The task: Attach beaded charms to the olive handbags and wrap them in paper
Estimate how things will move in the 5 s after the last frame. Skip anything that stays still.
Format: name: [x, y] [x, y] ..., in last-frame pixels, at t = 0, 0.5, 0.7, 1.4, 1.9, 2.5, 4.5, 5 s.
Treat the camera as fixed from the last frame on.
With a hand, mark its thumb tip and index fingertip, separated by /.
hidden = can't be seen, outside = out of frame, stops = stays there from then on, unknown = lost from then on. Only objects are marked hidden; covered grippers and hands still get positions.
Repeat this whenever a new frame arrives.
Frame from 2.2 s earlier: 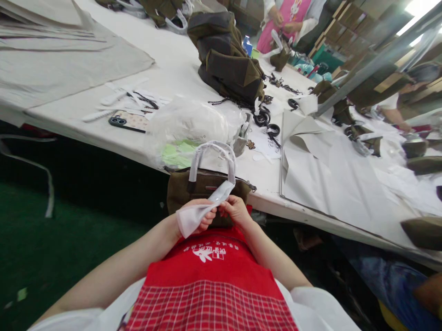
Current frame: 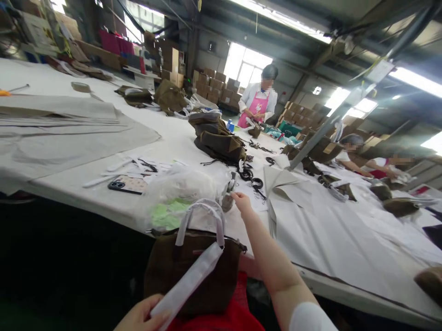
olive handbag with white-wrapped handles: [193, 271] [194, 268] [195, 266] [198, 264] [199, 262] [197, 266] hidden [271, 266]
white paper wrapping strip: [188, 283] [192, 282] [193, 281] [199, 281] [198, 284] [193, 282] hidden [255, 260]
right hand: [231, 193]/[231, 197] [228, 200]/[229, 204] [229, 201]/[231, 206] [185, 307]/[187, 320] [182, 317]/[183, 325] [173, 308]/[174, 315] unknown

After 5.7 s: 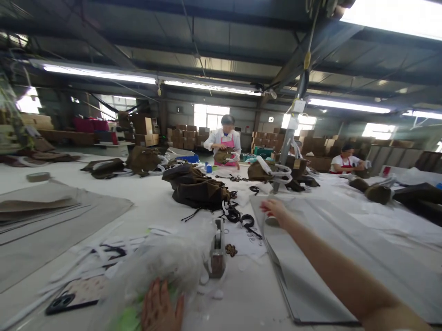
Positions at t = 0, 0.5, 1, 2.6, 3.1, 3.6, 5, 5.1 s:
olive handbag with white-wrapped handles: [202, 188] [202, 188] [198, 190] [198, 198] [205, 170] outside outside outside
left hand: [178, 296]/[165, 281] [179, 296]/[168, 284] [172, 303]/[169, 286] unknown
right hand: [262, 200]/[263, 204] [242, 215]/[243, 218] [203, 195]/[205, 181] [207, 193]/[207, 195] [229, 159]/[223, 161] outside unknown

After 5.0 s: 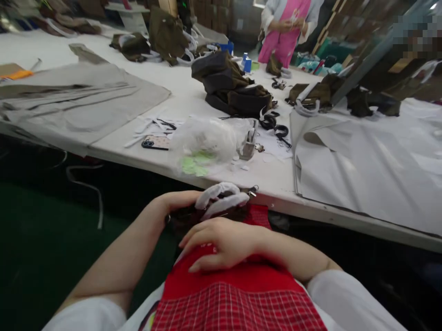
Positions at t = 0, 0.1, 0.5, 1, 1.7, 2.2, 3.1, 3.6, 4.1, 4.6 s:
olive handbag with white-wrapped handles: [207, 214] [204, 226] [209, 217] [210, 217] [204, 221] [205, 221] [207, 222] [219, 215] [222, 215] [212, 214]
left hand: [209, 196]/[215, 194] [214, 201]/[216, 202] [198, 217]/[208, 205] [200, 211]/[203, 206] [190, 191]/[193, 198] [177, 204]/[175, 204] [191, 224]/[187, 217] [203, 208]/[198, 208] [204, 209]/[201, 208] [200, 200]/[195, 199]
right hand: [186, 276]/[176, 259] [210, 261]/[205, 258] [248, 193]/[242, 194] [225, 214]/[219, 208] [206, 242]/[201, 245] [207, 242]/[201, 242] [208, 242]/[203, 241] [201, 227]/[201, 232] [198, 225]/[202, 229] [216, 204]/[218, 208]

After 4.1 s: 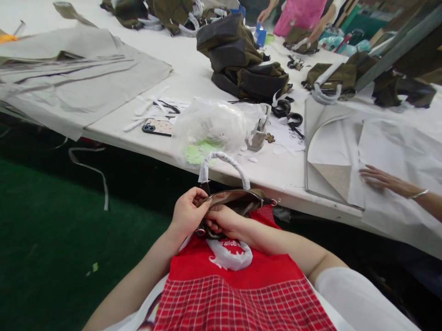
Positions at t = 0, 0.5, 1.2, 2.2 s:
olive handbag with white-wrapped handles: [229, 208] [218, 206] [213, 197] [215, 203]
left hand: [210, 201]/[207, 200] [205, 191]/[201, 190] [204, 178]/[198, 176] [206, 186]/[204, 182]
right hand: [204, 216]/[208, 221] [222, 195]/[224, 198] [211, 190]/[209, 190] [210, 206]/[209, 205]

